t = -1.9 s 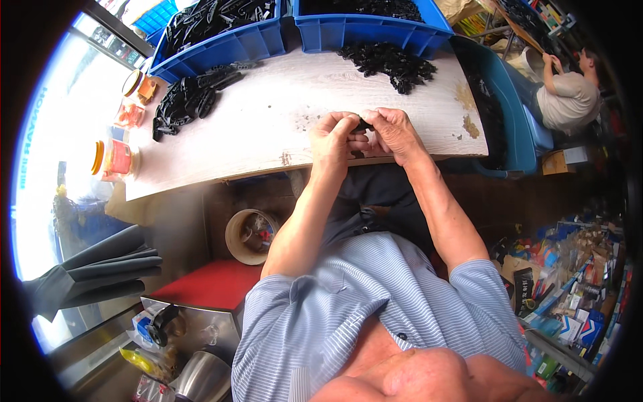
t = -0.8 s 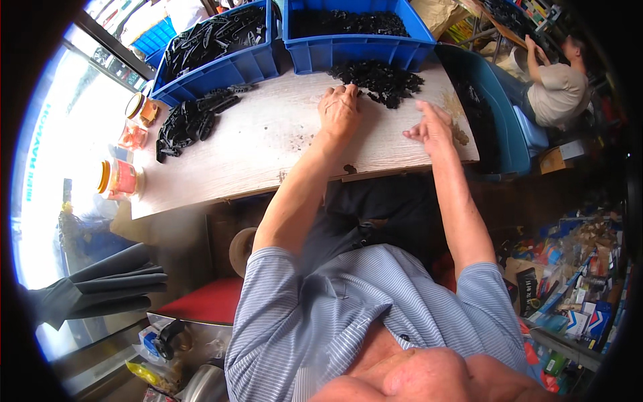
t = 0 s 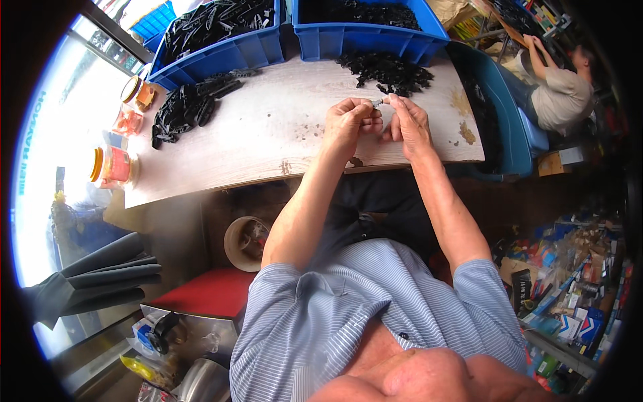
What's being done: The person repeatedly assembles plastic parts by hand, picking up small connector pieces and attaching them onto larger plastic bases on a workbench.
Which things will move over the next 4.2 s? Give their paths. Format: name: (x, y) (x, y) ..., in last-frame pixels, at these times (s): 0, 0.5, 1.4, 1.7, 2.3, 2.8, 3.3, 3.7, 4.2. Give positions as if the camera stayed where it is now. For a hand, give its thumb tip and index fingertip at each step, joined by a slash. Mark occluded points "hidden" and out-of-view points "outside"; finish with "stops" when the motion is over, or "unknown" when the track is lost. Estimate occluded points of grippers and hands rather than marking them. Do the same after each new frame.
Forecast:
black oblong plastic base: hidden (206, 113) (228, 106) (225, 110) (248, 123) (311, 119) (330, 119) (367, 124) (369, 120)
small black connector piece: (379, 103) (382, 112) (382, 112) (380, 112) (379, 110) (378, 111) (381, 106) (376, 115) (375, 115)
left hand: (370, 106)/(371, 107) (316, 105)/(311, 99) (231, 115)/(223, 109) (229, 115)/(222, 112) (253, 125)/(244, 122) (312, 127)/(306, 120) (332, 128)/(325, 117) (379, 126)/(374, 120) (377, 120)/(376, 119)

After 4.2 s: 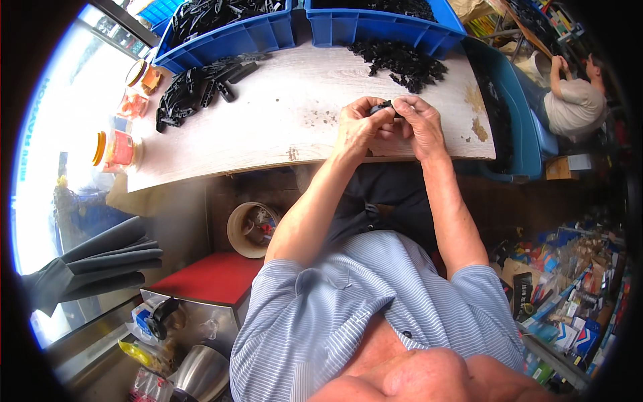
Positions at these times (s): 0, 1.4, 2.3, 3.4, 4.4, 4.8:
black oblong plastic base: (226, 91) (226, 91) (226, 91) (248, 95) (356, 108) (370, 114)
small black connector piece: hidden (372, 77) (384, 95) (391, 101) (382, 99) (382, 107)
left hand: (391, 110)/(390, 109) (369, 81)/(367, 79) (375, 95)/(378, 99) (244, 102)/(247, 83) (358, 117)/(354, 105) (385, 115)/(380, 111)
right hand: (398, 103)/(396, 103) (447, 81)/(442, 85) (395, 97)/(393, 94) (399, 98)/(400, 102) (393, 98)/(391, 101) (389, 106)/(387, 106)

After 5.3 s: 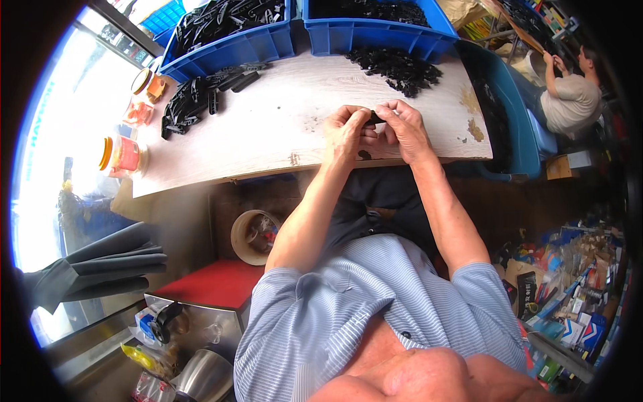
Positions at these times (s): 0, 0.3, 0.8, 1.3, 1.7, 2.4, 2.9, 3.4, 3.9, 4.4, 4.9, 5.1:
black oblong plastic base: (374, 118) (371, 125) (430, 101) hidden hidden hidden hidden hidden hidden hidden hidden hidden
black oblong plastic base: (245, 81) (245, 81) (245, 81) (245, 81) (245, 81) (245, 81) (245, 81) (245, 81) (245, 81) (264, 85) (276, 89) (276, 91)
small black connector piece: hidden hidden hidden hidden hidden (369, 95) (376, 99) (384, 103) (382, 113) stops
left hand: (365, 111)/(368, 114) (365, 114)/(367, 116) (385, 94)/(387, 84) (389, 89)/(392, 82) (387, 96)/(387, 91) (358, 104)/(360, 97) (369, 104)/(370, 100) (377, 102)/(378, 105) (294, 79)/(285, 74) (254, 83)/(250, 84) (277, 88)/(269, 88) (270, 85)/(262, 87)
right hand: (379, 107)/(379, 115) (375, 111)/(383, 129) (445, 93)/(438, 102) (450, 94)/(447, 100) (418, 97)/(419, 102) (411, 98)/(410, 101) (403, 100)/(403, 103) (391, 106)/(389, 104) (391, 107)/(393, 110) stops

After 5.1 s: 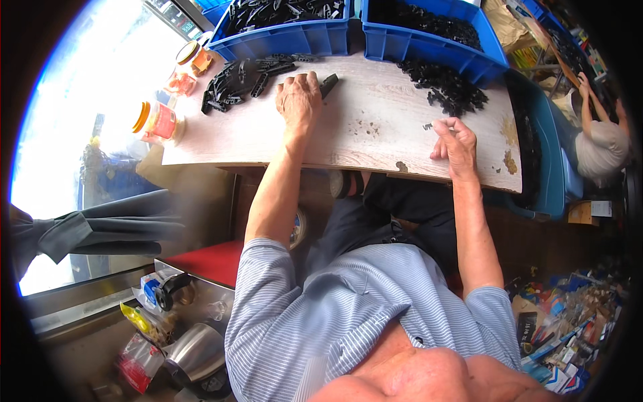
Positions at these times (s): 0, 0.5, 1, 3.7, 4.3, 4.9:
black oblong plastic base: (327, 86) (347, 99) (372, 107) (446, 129) hidden hidden
small black connector piece: hidden hidden hidden hidden (428, 99) (436, 118)
left hand: (321, 79)/(313, 80) (343, 94)/(336, 93) (363, 119)/(371, 109) (419, 108)/(429, 96) (419, 102)/(420, 98) (430, 119)/(430, 122)
right hand: (437, 123)/(438, 127) (438, 123)/(438, 126) (438, 123)/(439, 127) (458, 126)/(453, 133) (478, 115)/(473, 119) (444, 113)/(439, 121)

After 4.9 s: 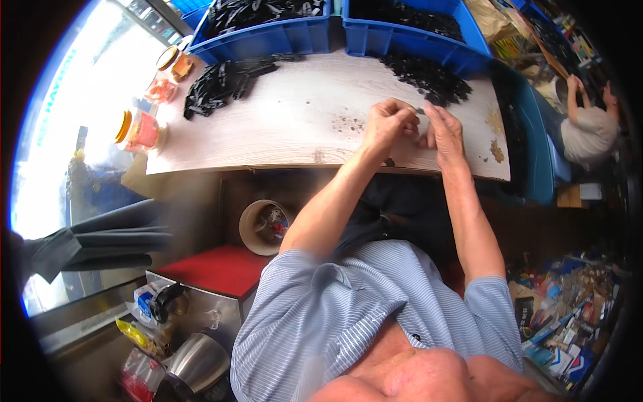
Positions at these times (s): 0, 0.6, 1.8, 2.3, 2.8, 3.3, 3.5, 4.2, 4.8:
black oblong plastic base: hidden hidden (311, 97) (316, 94) (402, 124) stops
small black connector piece: (419, 111) (417, 114) (419, 117) (419, 115) (408, 118) (405, 118) hidden hidden hidden
left hand: (414, 111)/(413, 115) (412, 114)/(414, 116) (311, 123)/(309, 107) (312, 100)/(306, 91) (407, 129)/(407, 123) (403, 124)/(404, 122) (399, 116)/(401, 118) stops
right hand: (427, 105)/(422, 113) (423, 115)/(423, 114) (427, 116)/(427, 117) (429, 115)/(428, 115) (419, 116)/(417, 115) (415, 119)/(413, 118) stops

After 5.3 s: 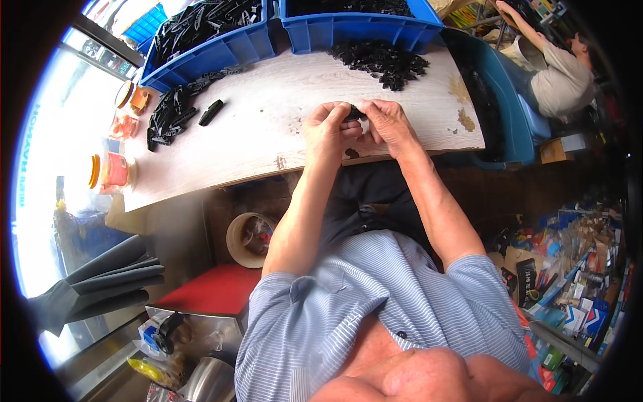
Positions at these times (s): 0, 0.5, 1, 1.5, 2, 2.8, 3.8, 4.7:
black oblong plastic base: (355, 114) (383, 107) hidden hidden hidden hidden hidden hidden
black oblong plastic base: (211, 113) (211, 113) (211, 113) (211, 113) (211, 113) (215, 110) (262, 111) (350, 113)
small black connector piece: hidden hidden hidden hidden (367, 86) (372, 103) stops
left hand: (344, 104)/(347, 107) (363, 96)/(361, 80) (367, 77)/(365, 76) (372, 82)/(369, 76) (360, 92)/(363, 93) (205, 108)/(202, 113) (267, 117)/(259, 111) (354, 115)/(347, 107)
right hand: (359, 105)/(363, 118) (398, 99)/(392, 110) (456, 78)/(453, 88) (410, 86)/(415, 95) (385, 90)/(384, 92) (379, 98)/(380, 99) stops

